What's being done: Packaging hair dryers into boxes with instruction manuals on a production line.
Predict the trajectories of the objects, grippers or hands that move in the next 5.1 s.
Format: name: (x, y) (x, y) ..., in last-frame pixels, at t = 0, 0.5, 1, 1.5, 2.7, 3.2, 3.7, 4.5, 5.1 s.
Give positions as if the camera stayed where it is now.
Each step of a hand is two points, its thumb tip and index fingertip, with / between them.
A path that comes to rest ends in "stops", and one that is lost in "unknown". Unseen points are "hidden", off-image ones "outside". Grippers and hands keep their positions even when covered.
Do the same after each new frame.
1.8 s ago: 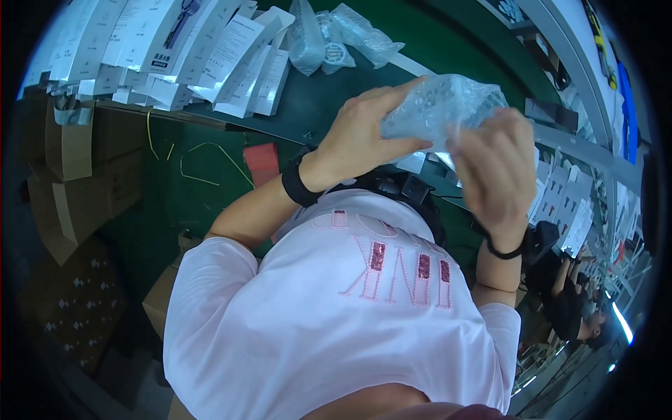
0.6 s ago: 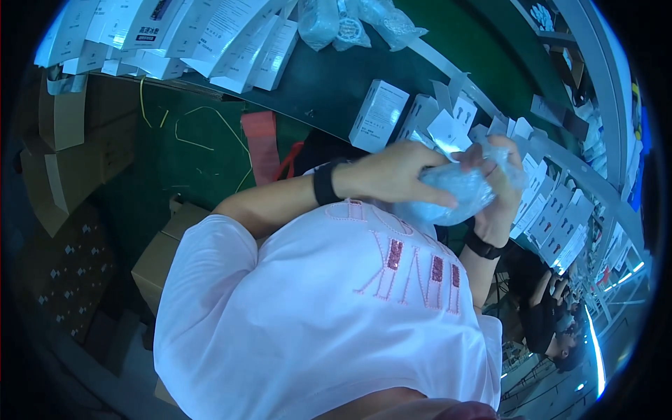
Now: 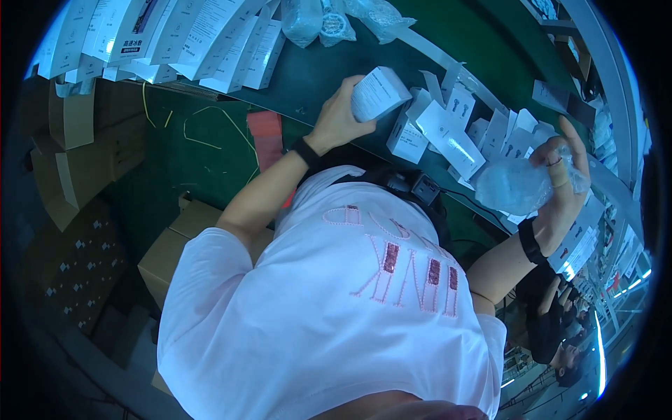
bubble-wrapped hair dryer: (520, 184) (511, 185) (503, 186) (495, 188) (360, 133) (281, 83) (399, 98) (424, 134) hidden
white hair dryer box: (378, 94) (380, 115) stops
white hair dryer box: (449, 139) (440, 122) (485, 156) (335, 94) (354, 132) (278, 124) (364, 160) (393, 167) (408, 166)
small clear accessory bag: hidden hidden hidden hidden (328, 60) (359, 37) (391, 104) (428, 137) hidden
left hand: (373, 120)/(359, 79) (385, 115)/(358, 73) (431, 198)/(459, 51) (341, 64)/(379, 67) (335, 98)/(361, 85) (232, 85)/(269, 67) (355, 71)/(388, 132) (418, 164)/(413, 87) (422, 169)/(429, 90)
right hand: (554, 152)/(554, 137) (436, 148)/(465, 112) (454, 203)/(484, 144) (510, 137)/(516, 112) (385, 137)/(366, 122) (367, 29)/(376, 26) (435, 97)/(461, 81) (478, 120)/(490, 92) (467, 148)/(460, 111)

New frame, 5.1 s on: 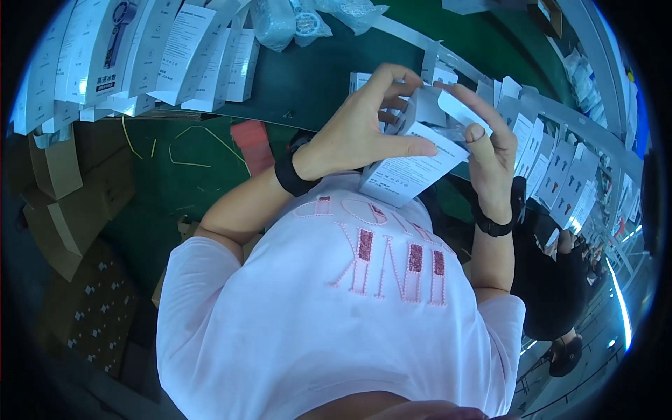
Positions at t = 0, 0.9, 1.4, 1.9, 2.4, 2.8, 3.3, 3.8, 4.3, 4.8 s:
bubble-wrapped hair dryer: hidden hidden hidden hidden hidden (400, 16) (399, 26) (451, 68) (432, 95) (378, 21)
white hair dryer box: (415, 157) (429, 149) (445, 113) (455, 104) (434, 115) stops
white hair dryer box: hidden hidden outside (507, 32) (324, 109) (312, 119) (318, 97) (311, 100) (311, 100) (323, 114)
left hand: (426, 157)/(420, 78) (441, 139)/(449, 96) outside (456, 38)/outside (349, 58)/(325, 63) (342, 76)/(308, 66) (343, 85)/(304, 49) (403, 130)/(413, 75) (409, 161)/(408, 108) (318, 67)/(313, 76)
right hand: (468, 131)/(453, 94) (447, 151)/(444, 114) (449, 91)/(455, 74) (449, 107)/(482, 85) (465, 113)/(476, 85) (428, 79)/(437, 58) (396, 12)/(414, 7) (484, 95)/(509, 55) (454, 87)/(469, 43) outside

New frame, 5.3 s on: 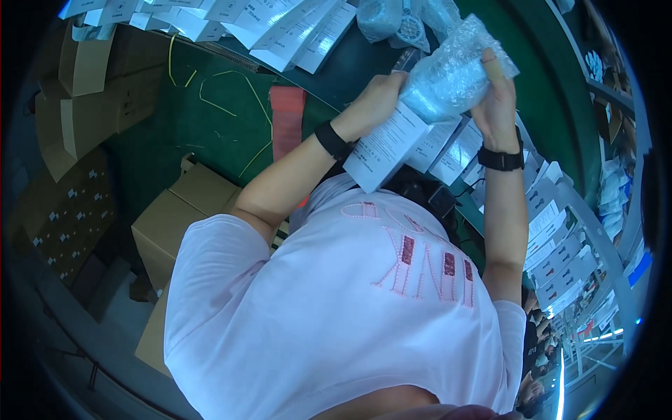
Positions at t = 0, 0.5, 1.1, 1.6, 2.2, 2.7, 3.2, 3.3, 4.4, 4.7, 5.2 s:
bubble-wrapped hair dryer: (454, 76) (395, 121) (429, 85) (459, 126) (493, 188) hidden hidden hidden hidden hidden hidden
white hair dryer box: (433, 145) (433, 145) (433, 145) (433, 145) (433, 145) (433, 145) (433, 145) (429, 141) (404, 110) (379, 104) (411, 104)
white hair dryer box: (386, 145) (389, 143) (388, 150) (441, 217) (448, 208) (452, 199) (420, 127) (437, 146) (474, 161) stops
small clear accessory bag: (407, 61) (407, 61) (517, 36) hidden hidden hidden hidden hidden hidden hidden hidden
small clear accessory bag: (514, 126) (514, 126) (514, 126) (514, 126) (514, 126) (514, 126) (514, 126) (514, 126) (514, 126) (514, 126) (509, 113)
left hand: (398, 72)/(409, 88) (361, 97)/(374, 85) (367, 45)/(413, 53) (494, 136)/(493, 164) (453, 200)/(476, 158) (458, 178)/(475, 130) (412, 125)/(407, 59) (437, 136)/(433, 81) (431, 107)/(431, 53) (391, 103)/(381, 54) (428, 100)/(405, 50)
right hand: (490, 54)/(479, 35) (419, 116)/(409, 104) (526, 48)/(521, 36) (474, 205)/(475, 212) (521, 197)/(523, 142) (489, 188)/(488, 155) (502, 185)/(534, 181) (485, 178)/(517, 172) (507, 148)/(510, 137) (462, 99)/(463, 118) (499, 105)/(507, 95)

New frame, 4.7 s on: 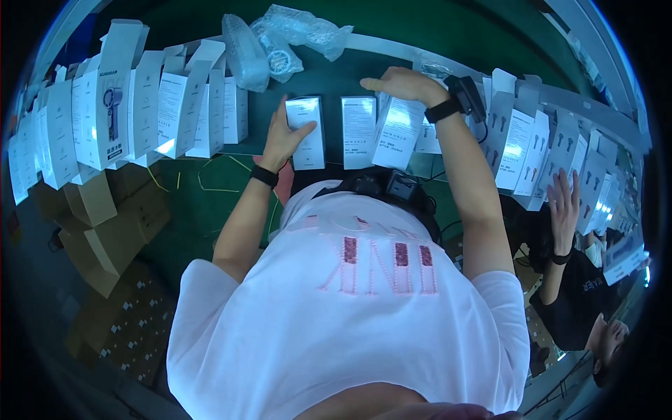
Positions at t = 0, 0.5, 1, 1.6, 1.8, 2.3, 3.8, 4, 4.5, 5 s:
bubble-wrapped hair dryer: (310, 31) (310, 31) (313, 34) (349, 11) (368, 39) (480, 119) (554, 225) (552, 226) (532, 203) (561, 175)
white hair dryer box: (306, 132) (320, 118) stops
small clear accessory bag: (433, 67) (420, 59) (438, 40) (381, 45) stops
left hand: (314, 125)/(284, 91) (331, 106)/(288, 79) (313, 34)/(294, 3) outside (369, 5)/(400, 5) (439, 109)/(437, 121) (518, 213)/(544, 171) (512, 207)/(542, 168) (506, 215)/(519, 181) (452, 104)/(421, 72)
right hand: (362, 82)/(385, 95) (409, 60)/(413, 44) (445, 22)/(446, 27) (450, 23)/outside (444, 88)/(466, 36) (464, 126)/(472, 92) (556, 229)/(571, 227) (560, 220)/(572, 221) (542, 252)/(591, 173) (606, 181)/(604, 160)

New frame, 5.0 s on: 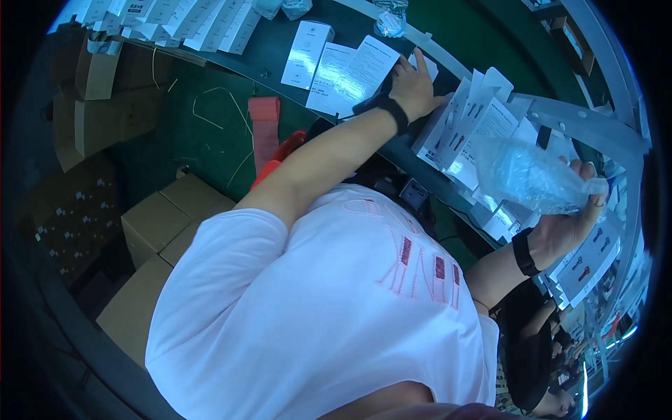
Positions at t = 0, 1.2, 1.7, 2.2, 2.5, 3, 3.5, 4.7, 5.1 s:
bubble-wrapped hair dryer: (533, 176) (489, 96) (358, 101) (206, 57) (215, 34) (260, 18) (306, 35) (315, 61) hidden
white hair dryer box: (475, 131) (374, 146) (362, 126) (207, 55) (209, 31) (256, 45) (315, 97) (330, 120) (329, 123)
white hair dryer box: (443, 126) (443, 126) (443, 126) (447, 31) (462, 124) hidden hidden hidden (462, 130)
small clear accessory bag: (391, 20) (391, 20) (391, 20) (391, 20) (391, 20) (409, 24) (311, 41) (339, 76) hidden
left hand: (439, 96)/(418, 55) (374, 81)/(405, 71) (330, 77)/(371, 58) (175, 48)/(206, 31) (180, 28)/(209, 13) (226, 15)/(254, 9) (270, 9)/(320, 54) (284, 113)/(307, 37) (290, 93)/(320, 47)

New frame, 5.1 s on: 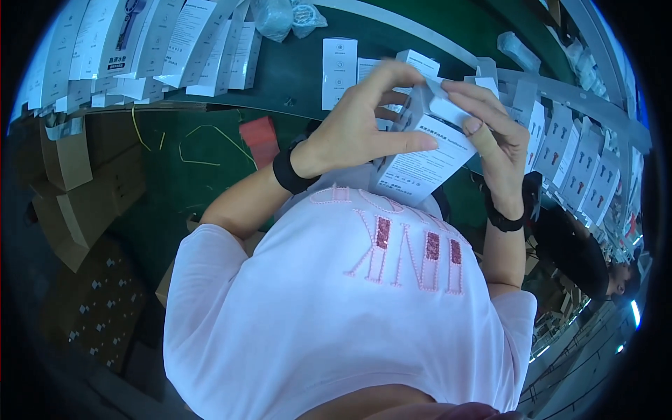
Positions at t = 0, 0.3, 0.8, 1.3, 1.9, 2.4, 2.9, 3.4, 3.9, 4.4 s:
white hair dryer box: (339, 73) (339, 73) (339, 73) (332, 68) (332, 50) (600, 122) (562, 251) (568, 213) (572, 169) hidden
white hair dryer box: (370, 69) (370, 69) (370, 69) (370, 69) (390, 68) (601, 192) (566, 280) hidden hidden hidden
white hair dryer box: hidden hidden (437, 106) hidden hidden (577, 199) (551, 288) hidden hidden hidden
white hair dryer box: (418, 65) (418, 65) (418, 65) (418, 65) (458, 76) hidden (567, 312) (571, 261) hidden hidden
white hair dryer box: (423, 152) (413, 145) (363, 81) (354, 88) (351, 89) (535, 157) (540, 274) (554, 225) (554, 184) hidden
left hand: (431, 148)/(429, 91) (410, 147)/(419, 88) (361, 62)/(346, 37) (346, 74)/(309, 64) (352, 92)/(328, 62) (499, 210)/(515, 111) (533, 279)/(565, 242) (549, 233)/(565, 202) (544, 201)/(555, 177) (539, 203)/(543, 175)
right hand: (472, 127)/(455, 99) (431, 163)/(425, 112) (420, 136)/(447, 102) (426, 106)/(445, 93) (399, 104)/(410, 82) (507, 261)/(544, 224) (522, 295)/(528, 282) (548, 244)/(551, 234) (546, 195)/(555, 193) (536, 195)/(538, 196)

